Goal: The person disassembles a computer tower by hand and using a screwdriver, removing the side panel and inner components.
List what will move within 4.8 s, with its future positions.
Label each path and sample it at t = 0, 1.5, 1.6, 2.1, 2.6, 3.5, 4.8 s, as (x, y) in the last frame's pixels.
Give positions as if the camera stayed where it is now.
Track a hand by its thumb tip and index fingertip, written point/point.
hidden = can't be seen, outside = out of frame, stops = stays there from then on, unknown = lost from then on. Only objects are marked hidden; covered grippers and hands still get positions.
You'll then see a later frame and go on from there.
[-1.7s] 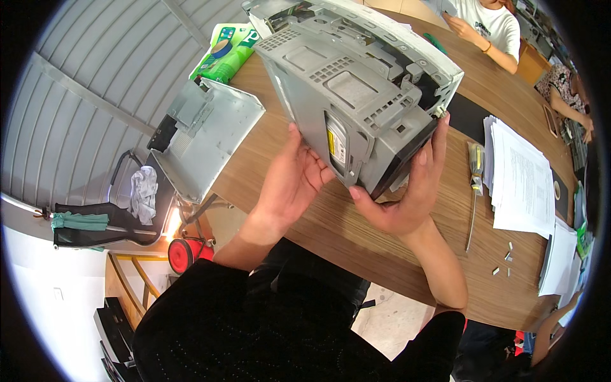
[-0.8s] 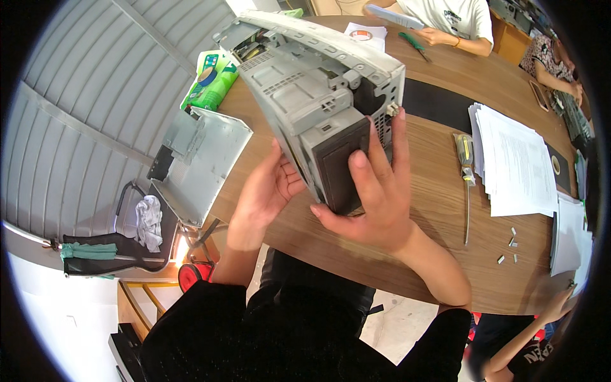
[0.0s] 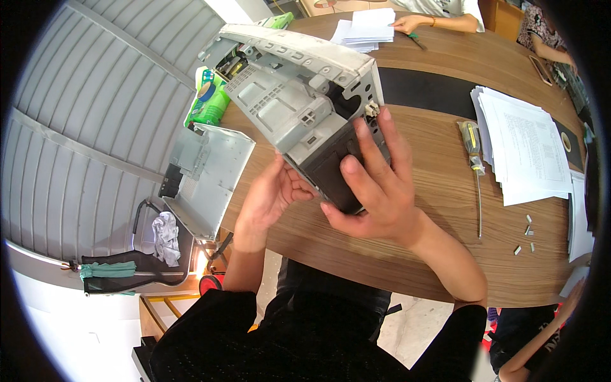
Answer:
open gray computer tower: (304, 107) (293, 106) (289, 106) (286, 117) (295, 113) (297, 105) (292, 116)
left hand: (273, 146)/(310, 162) (275, 152)/(281, 139) (275, 156)/(280, 139) (260, 157)/(267, 147) (266, 150)/(277, 139) (269, 141)/(276, 130) (267, 140)/(241, 115)
right hand: (333, 195)/(335, 157) (328, 196)/(378, 125) (329, 196)/(372, 131) (327, 201)/(363, 142) (330, 201)/(372, 133) (338, 188)/(390, 126) (323, 214)/(313, 206)

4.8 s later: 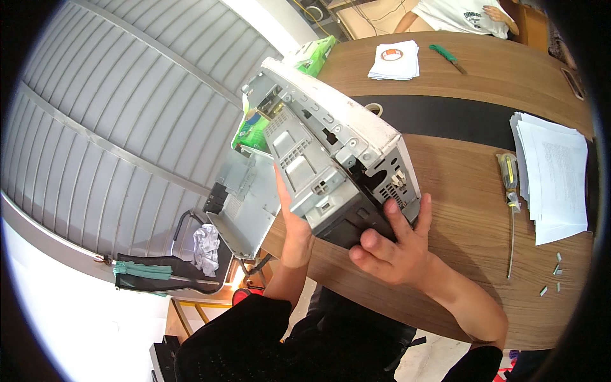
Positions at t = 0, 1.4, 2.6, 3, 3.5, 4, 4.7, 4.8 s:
open gray computer tower: (332, 155) (391, 202) (396, 192) (404, 181) (359, 124) (354, 129) (352, 140) (351, 145)
left hand: (309, 176)/(285, 148) (377, 157)/(340, 98) (376, 157)/(333, 106) (384, 161)/(339, 108) (340, 160)/(333, 131) (309, 155)/(313, 136) (319, 197)/(274, 110) (298, 184)/(294, 118)
right hand: (355, 250)/(344, 245) (459, 182)/(484, 105) (471, 160)/(482, 109) (481, 164)/(490, 114) (417, 180)/(469, 87) (387, 203)/(447, 117) (368, 211)/(419, 167) (364, 215)/(411, 173)

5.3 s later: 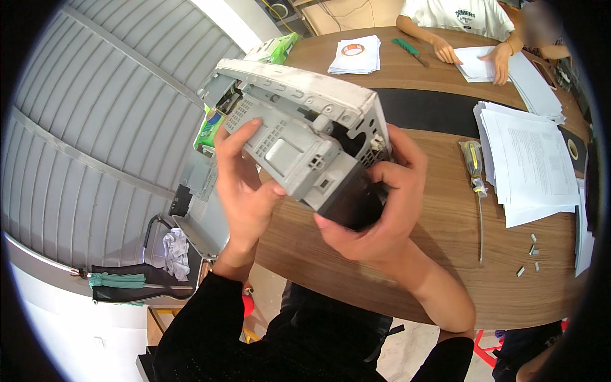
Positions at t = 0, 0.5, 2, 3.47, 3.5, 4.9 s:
open gray computer tower: (301, 134) (297, 132) (304, 145) (280, 157) (286, 156) (313, 176)
left hand: (294, 188)/(253, 122) (304, 179)/(262, 121) (278, 154)/(247, 118) (231, 139)/(217, 113) (234, 138)/(219, 111) (265, 166)/(205, 92)
right hand: (323, 204)/(375, 165) (331, 213)/(382, 167) (338, 219)/(376, 172) (321, 250)/(379, 185) (317, 252)/(384, 181) (481, 134)/(445, 71)

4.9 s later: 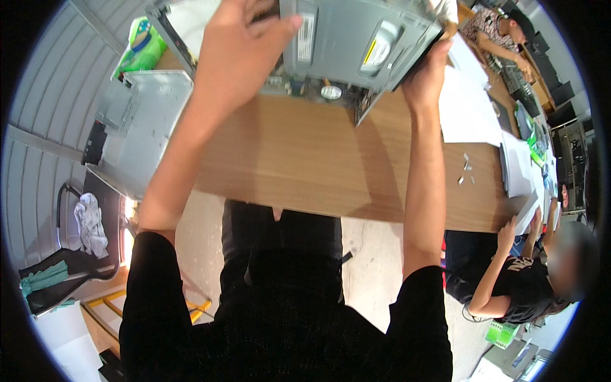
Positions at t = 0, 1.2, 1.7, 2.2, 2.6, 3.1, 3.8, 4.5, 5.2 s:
open gray computer tower: (315, 48) (305, 28) (312, 38) (290, 43) (287, 45) (289, 43) (293, 46) (280, 53) (280, 53)
long screwdriver with yellow and gray handle: hidden hidden hidden hidden hidden hidden hidden (403, 89) (415, 177)
left hand: (308, 8)/outside (305, 64)/outside (134, 144)/(135, 138) (157, 133)/(155, 131) (154, 129)/(153, 127) (164, 110)/(164, 106) (165, 101)/(162, 101) (301, 206)/(314, 200) (353, 206)/(358, 201)
right hand: (453, 44)/(422, 10) (442, 47)/(436, 31) (471, 60)/(453, 39) (467, 99)/(462, 74) (460, 108)/(457, 82) (464, 113)/(462, 87) (402, 113)/(427, 80) (407, 111)/(414, 100) (427, 188)/(423, 146)

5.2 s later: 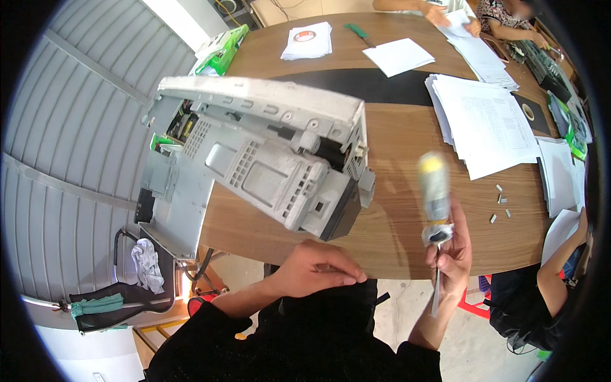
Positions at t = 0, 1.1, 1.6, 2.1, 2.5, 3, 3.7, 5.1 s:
open gray computer tower: (267, 148) (267, 148) (267, 148) (267, 148) (267, 148) (267, 148) (262, 160) (258, 164)
long screwdriver with yellow and gray handle: (437, 229) (428, 284) (423, 280) (418, 278) (396, 263) (450, 219) (426, 242) (419, 243)
small metal screw: hidden (335, 268) (336, 266) (305, 269) (292, 260) (365, 168) (312, 189) (317, 189)
left hand: (350, 280)/(355, 276) (330, 274)/(331, 266) (331, 270)/(332, 263) (301, 272)/(301, 263) (311, 283)/(309, 253) (201, 218)/(143, 182) (228, 195)/(205, 159) (240, 186)/(198, 154)
right hand: (430, 257)/(437, 202) (462, 297)/(467, 280) (453, 290)/(451, 272) (485, 290)/(478, 254) (463, 263)/(456, 241) (509, 270)/(507, 239) (505, 281)/(499, 258) (480, 307)/(491, 266)

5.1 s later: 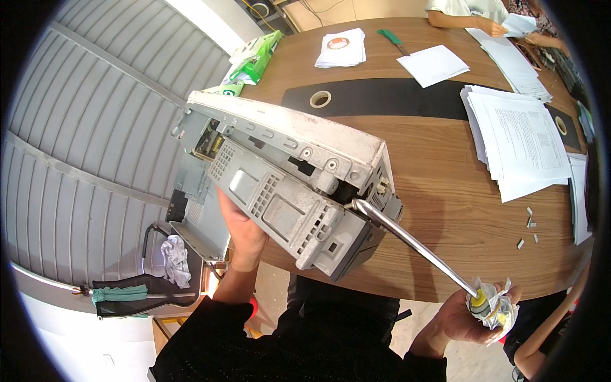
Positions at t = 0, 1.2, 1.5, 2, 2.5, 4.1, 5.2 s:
open gray computer tower: (291, 177) (290, 164) stops
long screwdriver with yellow and gray handle: (444, 267) (435, 299) (431, 298) (443, 291) (444, 301) (467, 260) (456, 250)
small metal screw: (349, 205) hidden hidden (333, 263) hidden (379, 180) (354, 175)
left hand: (273, 198)/(232, 164) (329, 298)/(318, 255) (327, 281)/(318, 254) (326, 252)/(325, 239) (336, 254)/(331, 242) (332, 206)/(364, 159) (304, 189)/(321, 158)
right hand: (492, 338)/(510, 297) (497, 334)/(507, 300) (496, 330)/(507, 299) (502, 336)/(516, 300) (492, 350)/(518, 310) (502, 346)/(526, 292) (500, 334)/(520, 283)

